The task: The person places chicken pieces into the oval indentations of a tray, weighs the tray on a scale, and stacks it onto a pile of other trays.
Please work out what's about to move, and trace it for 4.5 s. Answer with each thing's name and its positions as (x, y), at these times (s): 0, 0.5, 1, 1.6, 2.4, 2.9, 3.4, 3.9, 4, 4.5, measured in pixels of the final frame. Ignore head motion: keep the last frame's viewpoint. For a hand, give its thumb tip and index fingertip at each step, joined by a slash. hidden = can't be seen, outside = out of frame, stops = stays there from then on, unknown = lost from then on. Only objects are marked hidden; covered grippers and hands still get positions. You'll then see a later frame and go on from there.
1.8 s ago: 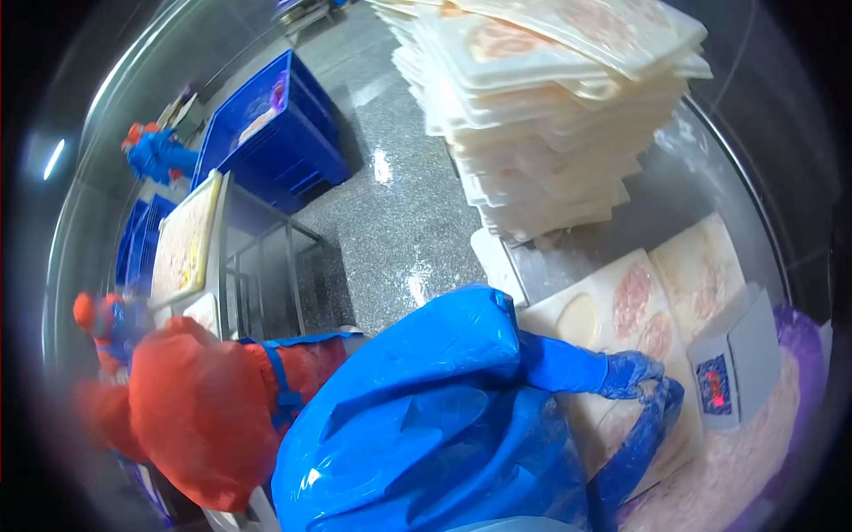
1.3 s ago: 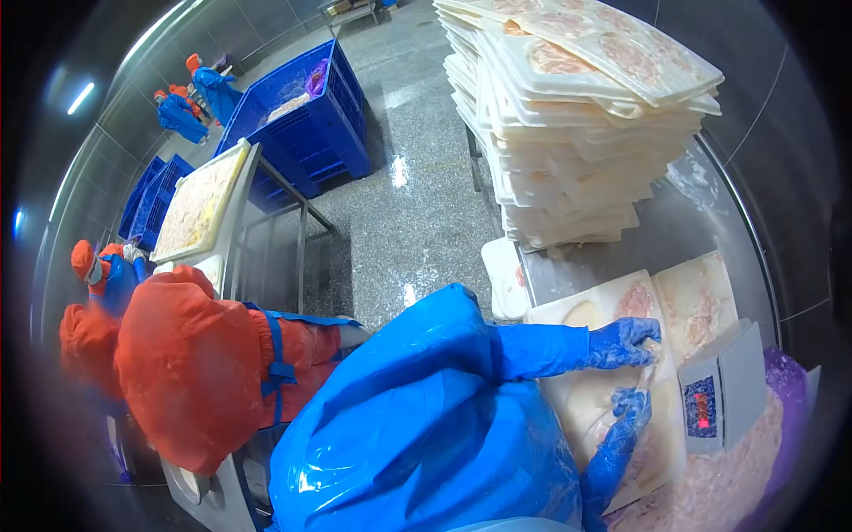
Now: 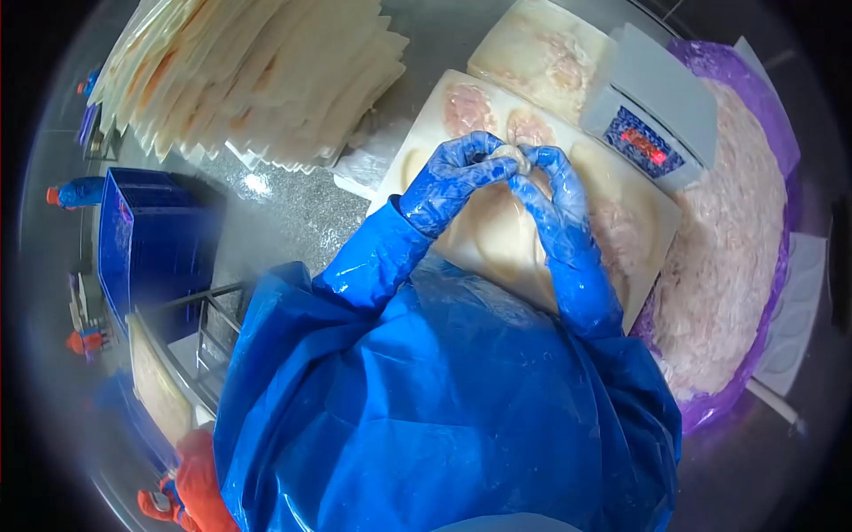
small raw chicken piece: (511, 158) (537, 182) (531, 145) stops
pink raw chicken fillet: hidden hidden hidden hidden (606, 230) (605, 229) (598, 221) (443, 181) (432, 189) (438, 193)
left hand: (507, 166)/(515, 158) (528, 171)/(532, 167) (494, 129)/(517, 116) (525, 181)/(541, 131) (537, 210)/(546, 171) (604, 235)/(613, 218) (591, 225)/(598, 209) (418, 145)/(427, 132) (399, 140)/(401, 117) (437, 162)/(435, 120)
right hand: (515, 181)/(522, 157) (536, 199)/(541, 186) (545, 195)/(543, 169) (615, 217)/(615, 194) (649, 243)/(653, 226) (616, 234)/(624, 216) (604, 230)/(610, 215) (482, 176)/(473, 166) (480, 195)/(475, 185) (418, 268)/(411, 231)

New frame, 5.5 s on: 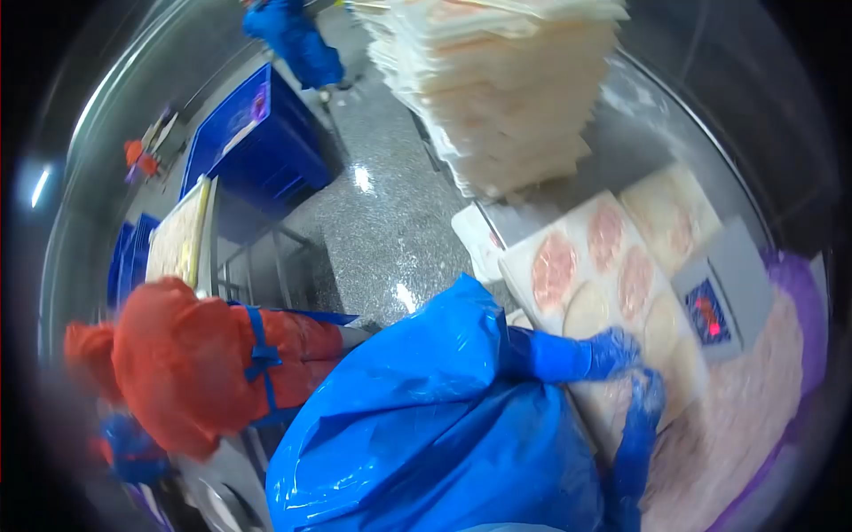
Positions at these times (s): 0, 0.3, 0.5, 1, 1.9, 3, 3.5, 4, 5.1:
stringy chicken scrap: (634, 375) (634, 364) (631, 363) (579, 327) (586, 300) stops
broad raw chicken piece: hidden hidden hidden (654, 387) (618, 382) (640, 367) (682, 315) (657, 324) hidden
left hand: (624, 372)/(633, 362) (628, 367)/(630, 360) (635, 363)/(638, 351) (565, 314)/(589, 308) (594, 355)/(624, 337) (645, 348)/(647, 348) (687, 295)/(687, 295) (656, 335)/(656, 325) (654, 322)/(664, 318)
right hand: (637, 380)/(641, 374) (642, 376)/(658, 357) (632, 367)/(636, 353) (609, 345)/(614, 334) (641, 394)/(650, 383) (653, 382)/(656, 369) (694, 317)/(696, 320) (664, 331)/(662, 324) (654, 346)/(661, 333)

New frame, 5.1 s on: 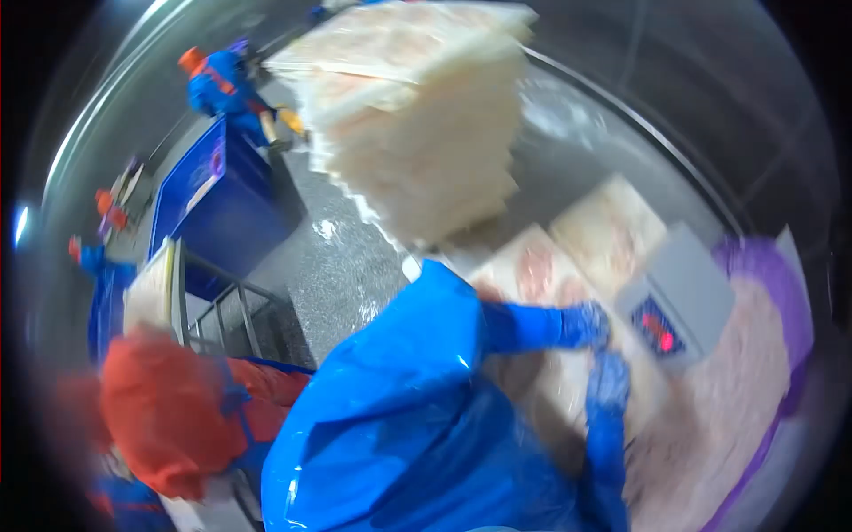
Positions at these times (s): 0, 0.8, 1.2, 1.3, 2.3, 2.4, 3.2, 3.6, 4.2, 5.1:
stringy chicken scrap: (518, 334) (518, 334) (518, 334) (518, 334) (518, 334) (518, 334) (518, 334) (518, 334) (518, 334) (528, 375)
broad raw chicken piece: hidden (602, 343) (605, 347) (604, 346) (603, 350) (603, 349) (603, 356) (608, 371) (604, 352) (604, 352)
left hand: (598, 342)/(609, 336) (594, 357)/(604, 349) (582, 363)/(593, 354) (580, 363)/(591, 354) (576, 375)/(594, 359) (575, 373)/(592, 358) (585, 363)/(607, 332) (596, 379)/(623, 351) (558, 400)/(587, 368) (504, 381)/(531, 374)
right hand: (599, 366)/(605, 352) (590, 374)/(596, 359) (590, 381)/(602, 359) (588, 381)/(601, 358) (585, 388)/(598, 366) (587, 387)/(599, 366) (629, 414)/(635, 401) (625, 426)/(641, 415) (607, 433)/(624, 422) (627, 430)/(642, 415)

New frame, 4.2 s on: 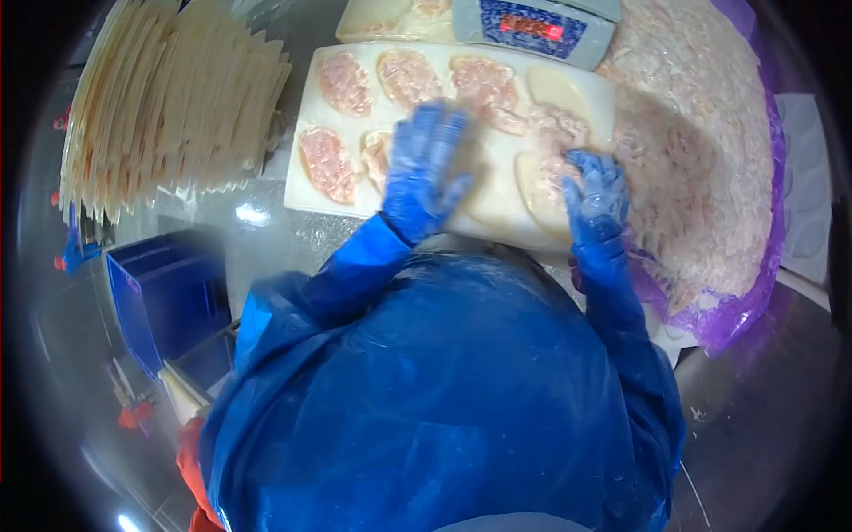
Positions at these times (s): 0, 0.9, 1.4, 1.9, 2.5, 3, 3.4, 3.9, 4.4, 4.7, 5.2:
stringy chicken scrap: (378, 158) (419, 179) (421, 14) hidden hidden hidden hidden hidden hidden hidden hidden
pale raw chicken piece: (558, 160) (568, 162) (544, 152) (476, 163) (467, 174) (465, 168) (453, 177) (474, 181) (463, 169) (456, 169) (461, 175)
left hand: (469, 179)/(462, 119) (405, 206)/(422, 175) (424, 49)/(423, 15) (447, 174)/(454, 154) (439, 218)/(460, 197) (433, 172)/(452, 150) (428, 185)/(448, 164) (443, 169)/(469, 159) (431, 185)/(454, 178) (436, 208)/(464, 196) (452, 215)/(458, 159)
right hand: (571, 176)/(580, 151) (592, 157)/(599, 130) (537, 163)/(534, 132) (481, 118)/(480, 120) (495, 227)/(490, 214) (484, 193)/(477, 176) (468, 179)/(462, 161) (483, 226)/(482, 212) (471, 219)/(470, 210) (480, 214)/(475, 192) (481, 239)/(480, 201)

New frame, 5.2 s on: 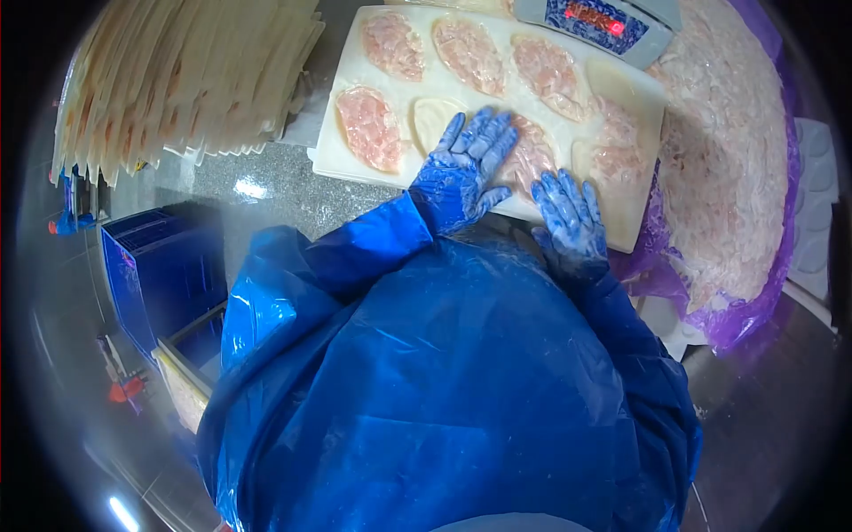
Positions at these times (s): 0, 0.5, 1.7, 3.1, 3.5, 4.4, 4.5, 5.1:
pale raw chicken piece: (527, 154) (536, 175) stops
left hand: (511, 196)/(528, 137) (578, 156)/(593, 106) (543, 132)/(548, 78) (411, 124)/(386, 82) (406, 129)/(382, 88) (563, 137)/(559, 77) (558, 134)/(554, 76) (617, 134)/(620, 111)
right hand: (538, 222)/(540, 183) (629, 148)/(636, 128) (566, 121)/(578, 77) (514, 72)/(506, 21) (514, 98)/(512, 42) (667, 187)/(666, 172) (667, 187)/(666, 172) (627, 139)/(634, 121)

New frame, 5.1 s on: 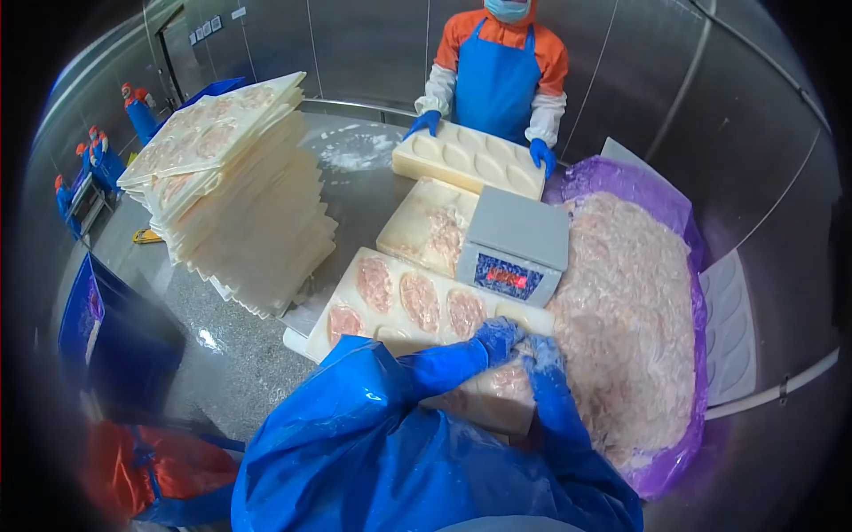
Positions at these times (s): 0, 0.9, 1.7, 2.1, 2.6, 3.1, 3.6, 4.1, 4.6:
fatty raw chicken piece: (518, 362) (560, 325) (515, 372) (528, 344) (518, 328) (519, 325) (522, 334) (517, 336) (527, 338)
left hand: (516, 353)/(519, 337) (543, 319)/(546, 289) (513, 375)/(521, 362) (524, 333)/(525, 325) (495, 348)/(509, 322) (500, 341)/(514, 317) (510, 343)/(519, 323) (511, 358)/(518, 328) (516, 336)/(524, 310)
right hand: (523, 356)/(528, 343) (581, 318)/(584, 300) (526, 376)/(534, 355) (542, 337)/(538, 327) (515, 361)/(521, 337) (507, 363)/(519, 338) (508, 364)/(521, 341) (512, 314)/(515, 303) (561, 318)/(563, 309)

